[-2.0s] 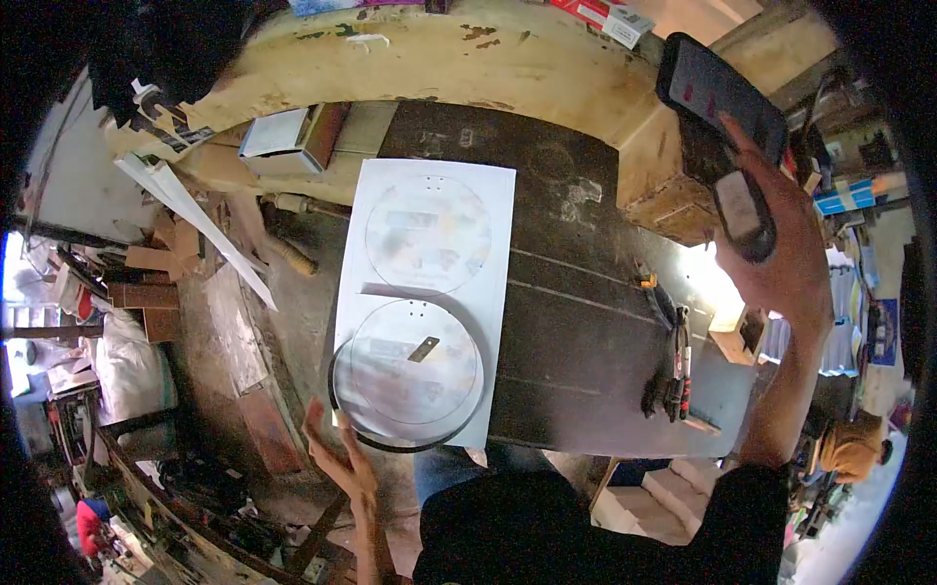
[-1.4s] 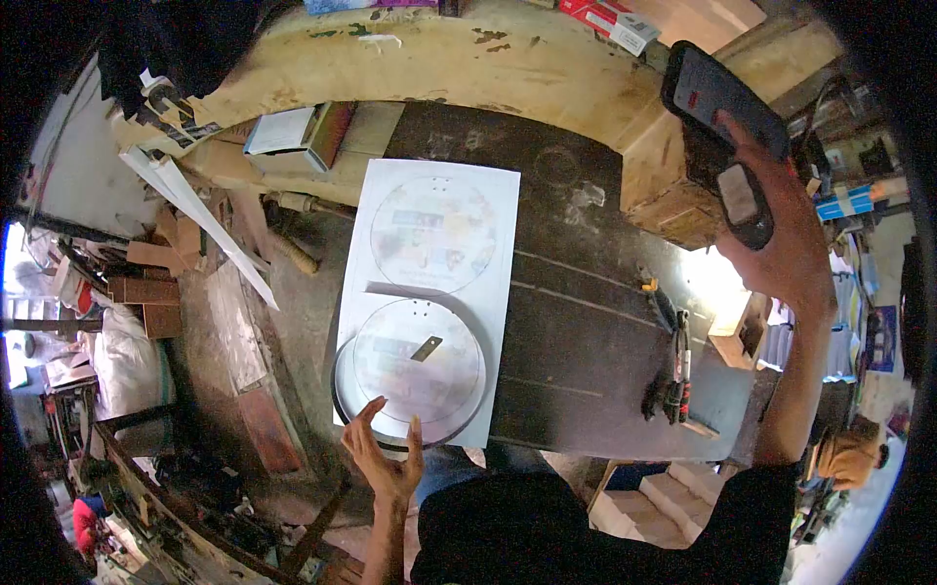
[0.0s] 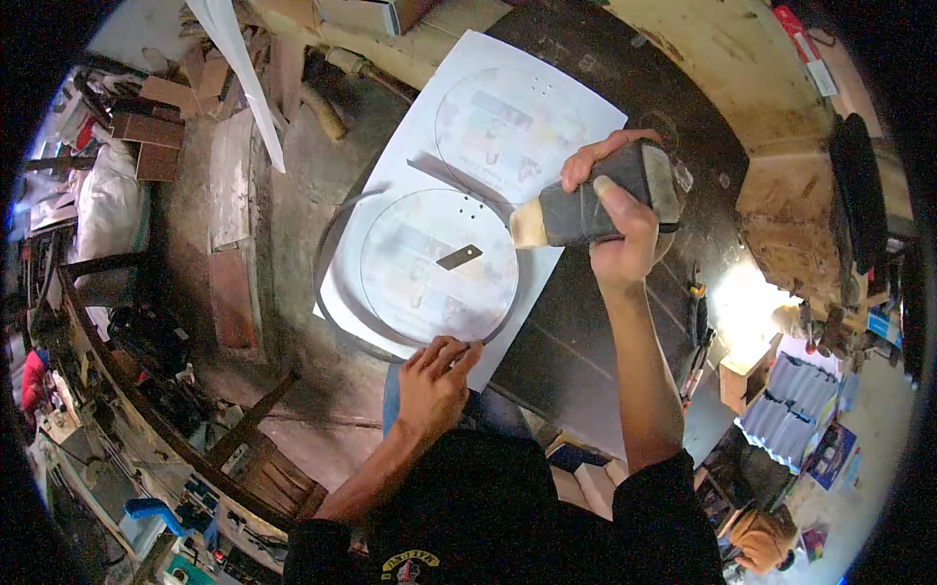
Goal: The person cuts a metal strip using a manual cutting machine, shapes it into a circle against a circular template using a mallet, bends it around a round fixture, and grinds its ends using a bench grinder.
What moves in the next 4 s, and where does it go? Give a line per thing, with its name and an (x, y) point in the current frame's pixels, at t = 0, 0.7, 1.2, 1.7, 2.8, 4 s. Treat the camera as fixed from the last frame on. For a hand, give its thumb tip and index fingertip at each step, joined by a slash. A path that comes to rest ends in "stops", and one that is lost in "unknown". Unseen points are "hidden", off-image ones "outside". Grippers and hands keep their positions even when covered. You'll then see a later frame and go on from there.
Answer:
black-taped wooden block mallet: (597, 205) (590, 232) (590, 284) (595, 334) (598, 348) (655, 376)
curved metal strip: (392, 357) (390, 345) (391, 347) (389, 340) (388, 356) (460, 359)
left hand: (457, 372)/(475, 344) (447, 363)/(467, 339) (450, 364)/(470, 339) (449, 362)/(468, 340) (317, 355)/(329, 349) (438, 356)/(452, 355)
right hand: (630, 185)/(617, 141) (564, 231)/(582, 184) (552, 291)/(572, 250) (556, 366)/(590, 309) (567, 319)/(613, 300) (624, 360)/(669, 337)

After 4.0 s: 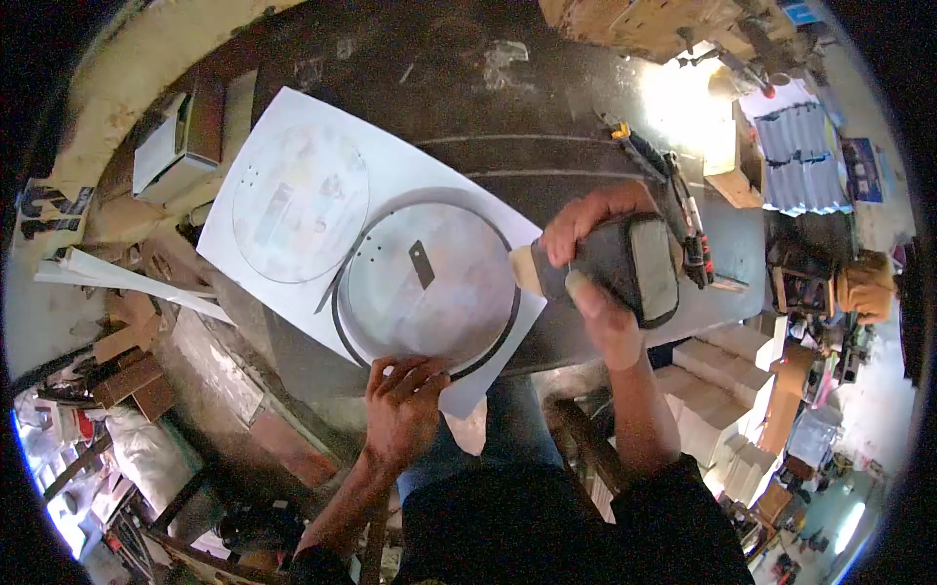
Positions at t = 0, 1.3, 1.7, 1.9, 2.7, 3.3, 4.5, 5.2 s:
black-taped wooden block mallet: (603, 268) (536, 158) (536, 158) (536, 158) (627, 250) (629, 272) (587, 400) (609, 421)
curved metal strip: (457, 374) (475, 360) (475, 360) (475, 360) (520, 313) (523, 309) (522, 300) (517, 295)
left hand: (431, 389)/(441, 379) (304, 339)/(297, 321) (306, 359)/(302, 351) (341, 404)/(348, 393) (432, 385)/(442, 364) (422, 369)/(437, 353) (415, 376)/(435, 354) (243, 255)/(220, 231)
right hand: (556, 279)/(584, 213) (506, 147)/(541, 123) (466, 181)/(479, 143) (571, 196)/(616, 160) (648, 271)/(638, 212) (636, 289)/(621, 244) (528, 421)/(546, 372) (549, 395)/(565, 369)

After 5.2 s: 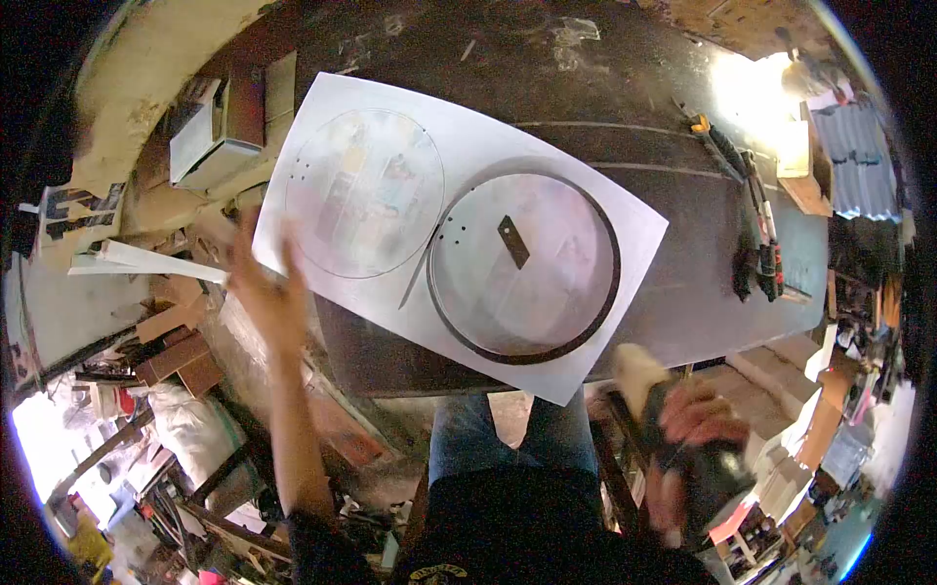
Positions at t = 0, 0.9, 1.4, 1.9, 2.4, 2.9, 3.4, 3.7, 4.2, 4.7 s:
black-taped wooden block mallet: (688, 446) (758, 328) (761, 349) (721, 359) (743, 341) (726, 342) (699, 387) (667, 393) (622, 482) (608, 452)
curved metal strip: (608, 304) (632, 194) (634, 202) (631, 199) (633, 200) (634, 200) (630, 191) stops
white paper template with two circles: (444, 227) (469, 248) (450, 276) stops
left hand: (298, 246)/(270, 220) (529, 330)/(541, 312) (523, 325)/(543, 313) (530, 328)/(545, 318) (515, 329)/(545, 315) (526, 327)/(548, 313) (531, 327)/(545, 316) (519, 328)/(533, 310) (458, 271)/(487, 242) (487, 342)/(438, 315)
right hand: (633, 415)/(651, 388) (776, 369)/(779, 293) (769, 398)/(768, 352) (696, 467)/(729, 366) (738, 438)/(761, 367) (709, 378)/(737, 314) (643, 421)/(691, 359) (608, 429)/(658, 364) (592, 505)/(631, 443) (550, 464)/(562, 418)

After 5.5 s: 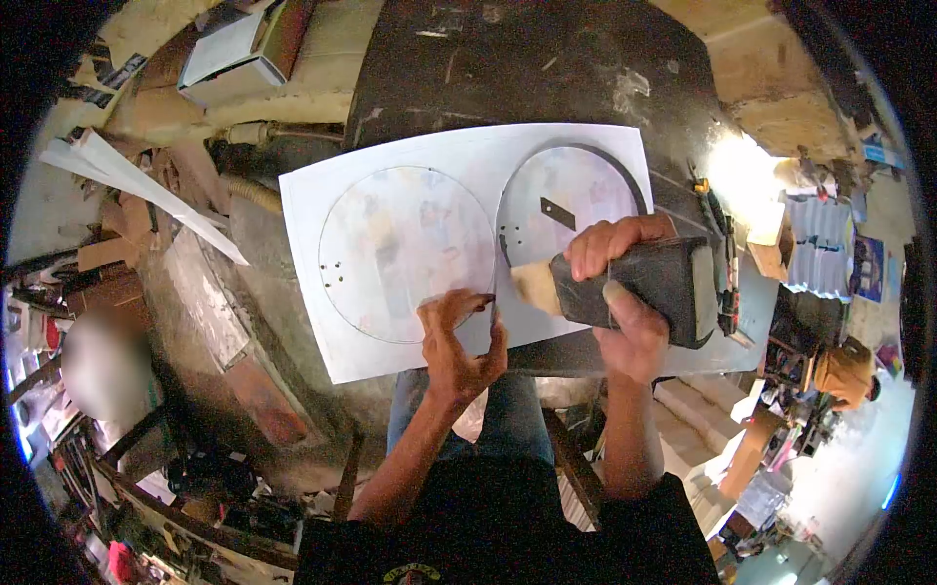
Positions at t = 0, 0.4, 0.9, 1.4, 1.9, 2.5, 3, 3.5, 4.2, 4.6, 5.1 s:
black-taped wooden block mallet: (622, 287) (609, 279) (639, 158) (503, 109) (496, 109) (492, 186) (692, 213) stops
curved metal strip: (638, 197) (636, 193) (572, 307) (629, 184) (618, 288) (634, 188) (643, 198) (643, 198) (639, 197) (639, 196) (643, 209)
small dark blade piece: (558, 214) (558, 214) (558, 214) (558, 214) (558, 214) (558, 214) (558, 214) (554, 211) (516, 223) (511, 225) (511, 231)
left hand: (492, 324)/(468, 290) (488, 319)/(467, 297) (515, 318)/(490, 285) (517, 315)/(478, 298) (518, 322)/(482, 299) (516, 318)/(479, 296) (475, 236)/(457, 214) (494, 248)/(467, 205) (521, 316)/(501, 296) (512, 315)/(501, 296) (517, 318)/(511, 301)
right hand: (617, 314)/(635, 269) (553, 286)/(577, 242) (516, 191)/(530, 128) (496, 182)/(499, 138) (475, 247)/(452, 204) (504, 288)/(458, 182) (662, 174)/(681, 160) (585, 224)/(575, 198) (525, 221)/(529, 212) (532, 226)/(530, 218) (532, 235)/(531, 232)

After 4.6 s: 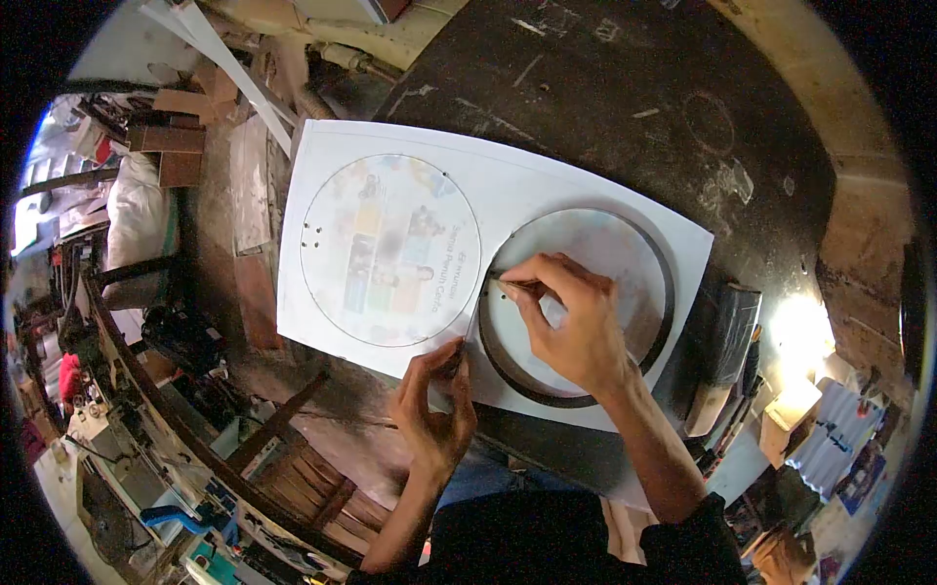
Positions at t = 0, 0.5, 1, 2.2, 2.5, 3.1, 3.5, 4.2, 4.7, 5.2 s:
black-taped wooden block mallet: (725, 355) (725, 355) (725, 355) (725, 355) (725, 355) (725, 355) (716, 370) (701, 411) (630, 473) (629, 483)
curved metal strip: (669, 314) (669, 331) (661, 344) (623, 389) (587, 425) (653, 386) (659, 381) (679, 389) (680, 386) (683, 371)
small dark blade piece: (501, 276) (505, 283) (574, 307) (649, 378) stops
left hand: (455, 367)/(454, 343) (460, 372)/(462, 354) (457, 369)/(450, 350) (453, 369)/(446, 354) (468, 387)/(432, 350) (583, 417)/(594, 410) (581, 419)/(588, 416) (578, 435)/(589, 435) (574, 431)/(593, 429) (566, 425)/(586, 426)
right hand: (517, 291)/(518, 282) (516, 299)/(514, 296) (565, 309)/(582, 301) (548, 216)/(542, 206) (698, 332)/(707, 298) (695, 487)/(727, 474) (726, 369)/(728, 331) (709, 458)/(726, 430) (619, 525)/(663, 497) (614, 528)/(659, 494)

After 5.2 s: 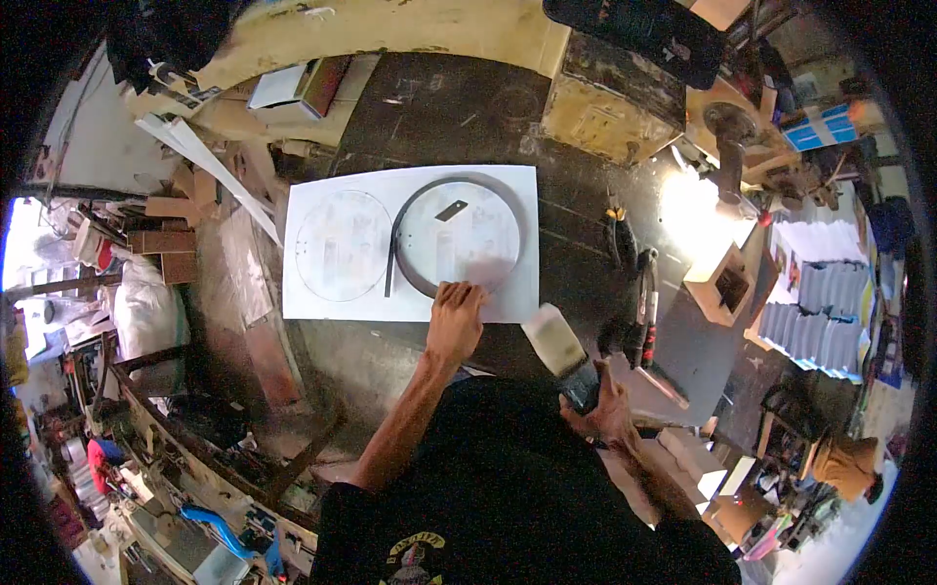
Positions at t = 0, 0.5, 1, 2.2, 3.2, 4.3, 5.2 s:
black-taped wooden block mallet: (564, 358) (559, 350) (562, 353) (557, 311) (542, 254) (579, 293) (579, 293)
curved metal strip: (523, 237) (521, 236) (519, 239) (477, 309) (463, 315) (478, 220) (478, 216)
white paper template with two circles: (403, 244) (403, 244) (403, 244) (417, 219) stops
left hand: (471, 304)/(481, 297) (472, 310)/(481, 300) (470, 310)/(478, 300) (468, 321)/(462, 300) (443, 296)/(425, 291) (374, 277)/(372, 277) (378, 284)/(372, 281)
right hand: (565, 397)/(589, 355) (569, 394)/(594, 353) (571, 402)/(597, 354) (559, 358)/(589, 317) (521, 258)/(552, 233) (480, 220)/(493, 214) (463, 213)/(482, 186)

